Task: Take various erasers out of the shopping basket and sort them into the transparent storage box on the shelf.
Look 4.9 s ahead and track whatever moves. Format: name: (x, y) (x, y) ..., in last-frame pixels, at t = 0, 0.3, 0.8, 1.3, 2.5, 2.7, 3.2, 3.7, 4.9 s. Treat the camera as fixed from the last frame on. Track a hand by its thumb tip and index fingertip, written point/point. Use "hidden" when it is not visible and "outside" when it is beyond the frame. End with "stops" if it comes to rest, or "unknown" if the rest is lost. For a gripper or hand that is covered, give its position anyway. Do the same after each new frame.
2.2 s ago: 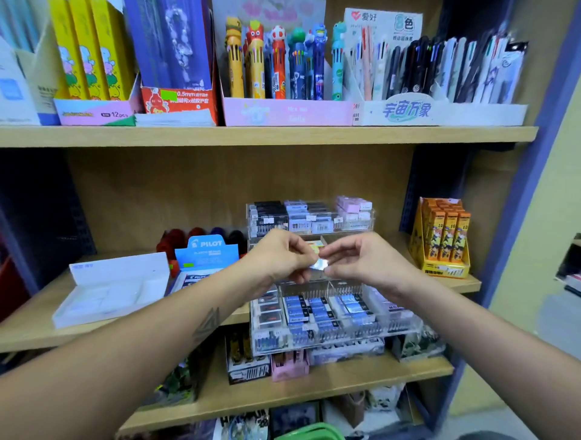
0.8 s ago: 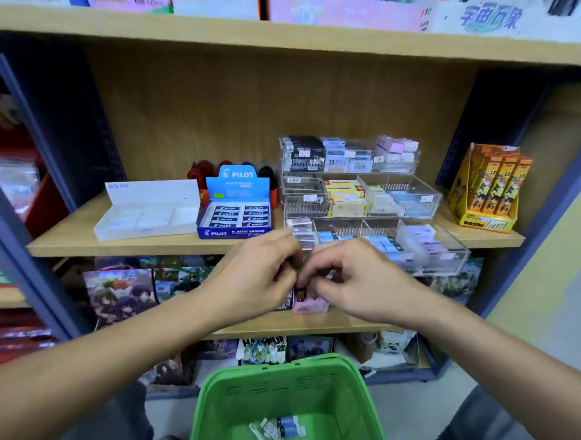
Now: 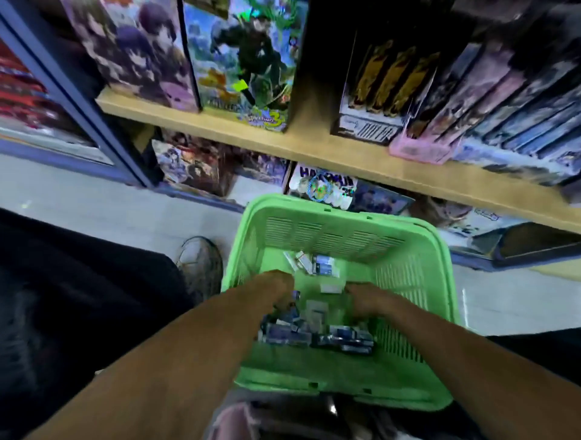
handful of assorted erasers: (304, 325) (304, 325) (309, 326) (309, 317) (306, 304) (305, 295) (299, 284) (313, 274) outside
plain white eraser: hidden hidden hidden hidden hidden hidden hidden (322, 292) (370, 107)
blue eraser with dark band: hidden hidden hidden hidden hidden hidden hidden (347, 281) (442, 121)

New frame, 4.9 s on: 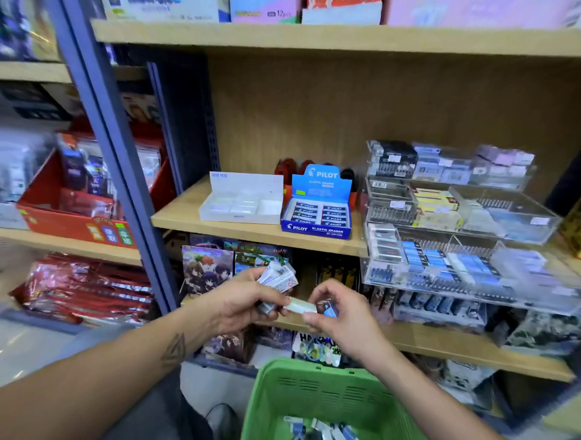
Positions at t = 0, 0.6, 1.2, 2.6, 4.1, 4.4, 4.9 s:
handful of assorted erasers: (276, 279) (213, 176) (230, 171) (232, 174) (409, 208) stops
plain white eraser: (300, 307) (267, 200) hidden hidden hidden hidden hidden
blue eraser with dark band: (328, 309) hidden hidden (289, 184) (439, 250) (438, 241) (431, 246)
left hand: (288, 309)/(289, 287) (223, 192)/(222, 182) (232, 190)/(232, 182) (232, 190)/(235, 182) (402, 235)/(408, 225) (403, 235)/(415, 225) (400, 237)/(410, 227)
right hand: (303, 318)/(310, 305) (270, 208)/(271, 195) (281, 191)/(272, 187) (286, 187)/(275, 180) (448, 252)/(444, 242) (452, 240)/(458, 235) (461, 237)/(452, 239)

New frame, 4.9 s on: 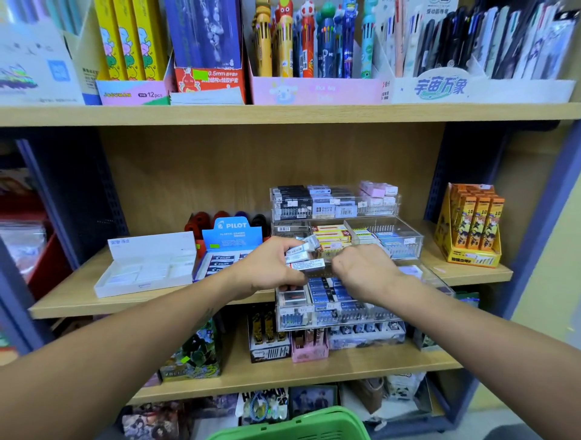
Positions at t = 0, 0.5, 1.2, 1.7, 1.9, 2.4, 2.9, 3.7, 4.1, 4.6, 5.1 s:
handful of assorted erasers: (304, 255) (310, 259) (305, 194) (288, 173) (297, 165) (302, 167) (313, 179) (298, 195) (224, 219) (199, 242) (209, 247)
grey wrapped eraser: hidden (323, 246) (330, 205) (330, 182) (343, 183) (338, 187) hidden hidden hidden hidden hidden
navy and white Pilot eraser: hidden hidden hidden hidden hidden hidden (326, 181) (329, 206) (265, 242) (244, 265) (244, 275)
left hand: (303, 281)/(309, 271) (309, 285)/(320, 274) (323, 203)/(318, 194) (299, 186)/(293, 174) (307, 179)/(302, 171) (312, 181)/(307, 170) (338, 187)/(328, 185) (318, 203)/(315, 202) (236, 226)/(236, 223) (206, 247)/(207, 244) (212, 252)/(217, 248)
right hand: (356, 269)/(348, 273) (326, 260)/(323, 241) (336, 212)/(343, 205) (334, 182)/(336, 178) (352, 181)/(348, 180) (351, 180)/(339, 184) (329, 181)/(327, 173) (331, 209)/(329, 195) (264, 239)/(266, 232) (246, 260)/(242, 254) (248, 275)/(244, 268)

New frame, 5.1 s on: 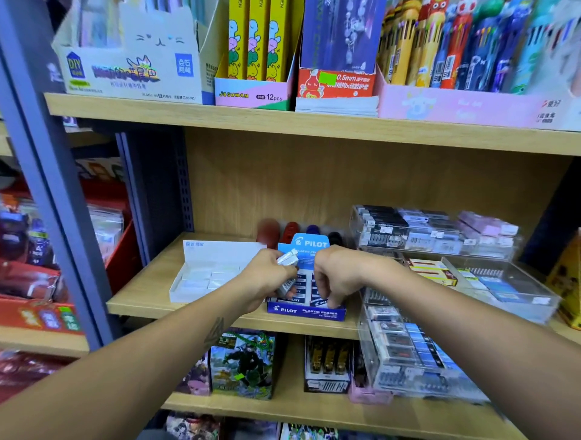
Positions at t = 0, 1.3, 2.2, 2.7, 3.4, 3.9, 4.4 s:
handful of assorted erasers: (288, 266) (343, 227) (411, 191) (407, 191) (426, 225) (423, 240) (415, 259)
dark grey labelled eraser: hidden (357, 252) (450, 217) (439, 218) hidden hidden hidden
small blue and white eraser: hidden hidden hidden hidden (447, 220) (455, 244) (453, 295)
left hand: (292, 273)/(296, 268) (364, 235)/(366, 242) (420, 201)/(415, 199) (418, 203)/(414, 200) (456, 239)/(444, 238) (447, 259)/(442, 253) (441, 276)/(433, 277)
right hand: (331, 306)/(325, 297) (375, 262)/(370, 243) (460, 220)/(457, 212) (453, 217)/(441, 215) (459, 233)/(456, 219) (465, 252)/(467, 238) (461, 307)/(449, 288)

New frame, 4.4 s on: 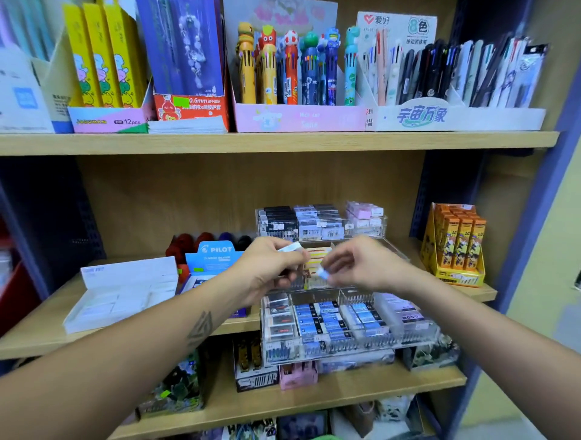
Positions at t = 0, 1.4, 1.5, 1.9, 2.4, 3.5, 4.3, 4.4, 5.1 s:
lilac MONO eraser: hidden (323, 271) (332, 275) (400, 290) (395, 296) stops
light blue wrapped eraser: hidden hidden hidden hidden (373, 284) (375, 249) (374, 256) stops
small blue and white eraser: hidden hidden hidden hidden hidden (339, 231) (342, 231) (344, 231) (316, 253)
left hand: (311, 259)/(307, 261) (321, 285)/(314, 283) (333, 284)/(325, 284) (360, 295)/(372, 292) (361, 302)/(365, 291) (350, 238)/(346, 232) (341, 244)/(342, 230) (341, 244)/(341, 229) (324, 285)/(316, 272)
right hand: (329, 282)/(321, 268) (338, 284)/(324, 258) (343, 285)/(332, 264) (409, 299)/(404, 285) (408, 305)/(403, 302) (379, 250)/(377, 242) (350, 238)/(347, 224) (348, 240)/(345, 226) (315, 266)/(314, 259)

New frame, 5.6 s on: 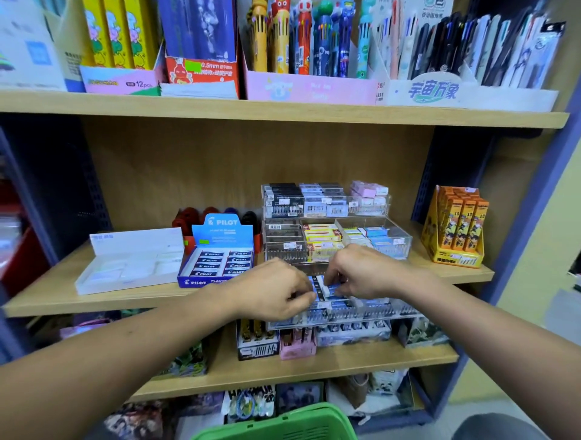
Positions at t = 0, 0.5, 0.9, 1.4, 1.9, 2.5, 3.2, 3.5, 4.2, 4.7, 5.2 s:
handful of mostly white erasers: hidden hidden outside outside outside outside outside outside outside outside (245, 435)
blue eraser with dark band: hidden hidden hidden hidden hidden hidden hidden outside outside outside (288, 388)
left hand: (317, 293)/(298, 300) (314, 290)/(305, 297) (259, 352)/(251, 354) outside outside outside outside outside outside outside (274, 410)/(273, 410)
right hand: (333, 294)/(324, 282) (328, 289)/(326, 285) (273, 346)/(275, 348) outside outside outside outside outside outside outside (278, 415)/(278, 398)

